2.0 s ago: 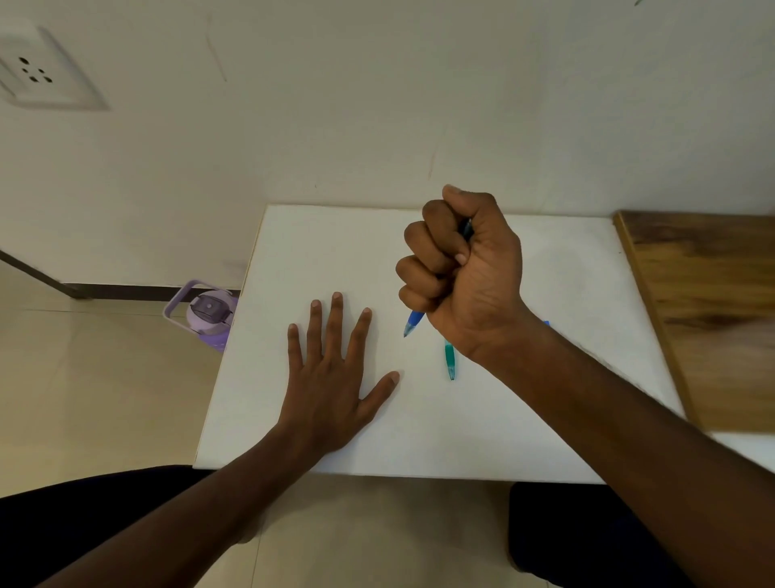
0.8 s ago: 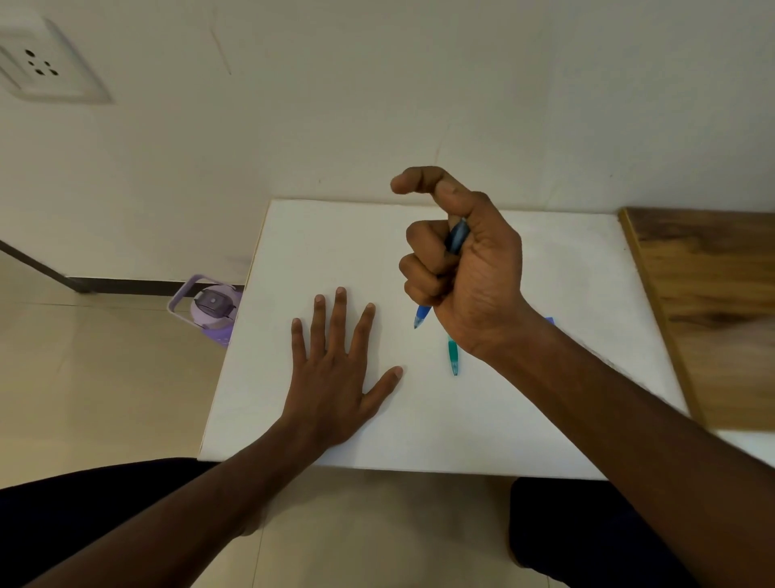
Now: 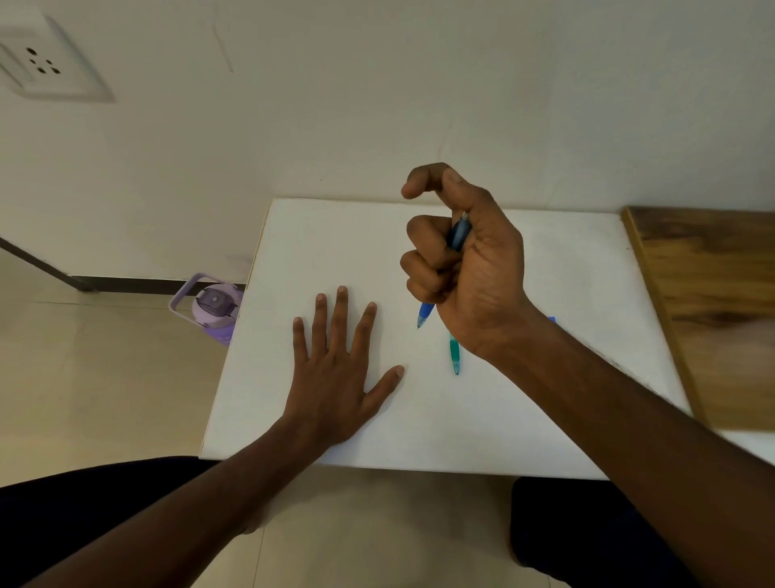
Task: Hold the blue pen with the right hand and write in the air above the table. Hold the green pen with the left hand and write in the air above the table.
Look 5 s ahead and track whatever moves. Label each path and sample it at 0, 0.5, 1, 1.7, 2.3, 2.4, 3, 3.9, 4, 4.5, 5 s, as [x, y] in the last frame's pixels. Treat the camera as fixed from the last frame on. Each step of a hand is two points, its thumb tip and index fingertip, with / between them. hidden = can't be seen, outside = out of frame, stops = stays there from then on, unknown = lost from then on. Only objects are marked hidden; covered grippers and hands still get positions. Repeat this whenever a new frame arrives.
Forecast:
blue pen: [446, 264] [447, 265] [476, 252] [475, 254] [443, 286] [444, 286] [491, 316] [499, 324] [501, 326] [509, 334] [509, 334]
green pen: [454, 341] [454, 341] [454, 341] [454, 341] [454, 341] [454, 341] [454, 341] [458, 331] [452, 332] [494, 219] [490, 265]
left hand: [399, 364]/[370, 304] [400, 365]/[371, 303] [347, 294]/[406, 307] [339, 297]/[433, 312] [438, 309]/[443, 330] [444, 314]/[443, 330] [432, 350]/[408, 305] [417, 379]/[408, 308] [412, 383]/[408, 312] [382, 389]/[401, 319] [385, 394]/[404, 322]
right hand: [441, 187]/[407, 204] [446, 189]/[412, 201] [508, 188]/[478, 178] [503, 201]/[487, 188] [450, 235]/[447, 240] [448, 229]/[439, 239] [473, 308]/[495, 302] [427, 311]/[451, 283] [428, 317]/[448, 287] [483, 192]/[470, 185] [490, 189]/[494, 251]

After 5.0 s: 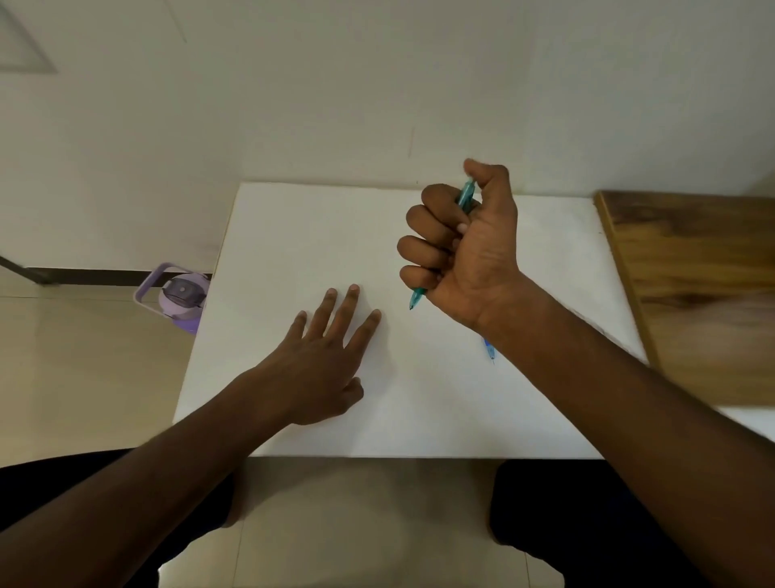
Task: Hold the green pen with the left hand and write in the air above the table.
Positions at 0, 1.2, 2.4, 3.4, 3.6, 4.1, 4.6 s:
green pen: [443, 241] [315, 254] [332, 264] [333, 267] [335, 270] [339, 274] [339, 275]
left hand: [359, 383]/[377, 309] [286, 179]/[302, 250] [318, 189]/[318, 264] [318, 186]/[317, 262] [323, 190]/[320, 265] [332, 187]/[328, 267] [334, 184]/[330, 269]
right hand: [459, 169]/[463, 233] [357, 343]/[381, 285] stops

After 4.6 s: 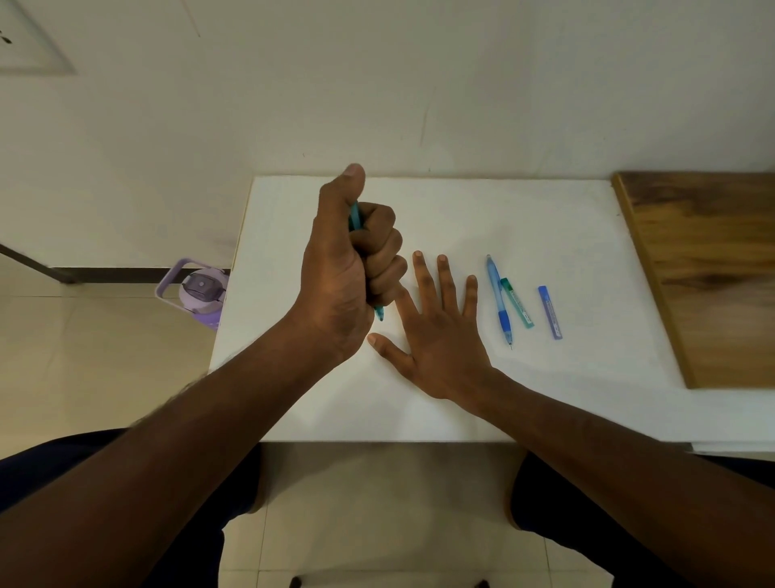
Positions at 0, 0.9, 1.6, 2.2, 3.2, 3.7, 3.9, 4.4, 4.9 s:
green pen: [367, 257] [369, 260] [366, 259] [368, 260] [350, 249] [336, 244] [338, 248] [386, 259] [464, 275]
left hand: [354, 171]/[353, 254] [361, 174]/[357, 258] [351, 179]/[353, 259] [356, 184]/[360, 260] [299, 159]/[327, 242] [293, 165]/[310, 238] [306, 169]/[314, 240] [370, 185]/[389, 235] [408, 204]/[430, 230]
right hand: [370, 332]/[395, 272] [372, 332]/[396, 272] [371, 332]/[395, 271] [369, 331]/[396, 269] [380, 314]/[391, 278] [424, 301]/[375, 309] [420, 301]/[374, 310] [408, 254]/[409, 262] [454, 280]/[463, 275]

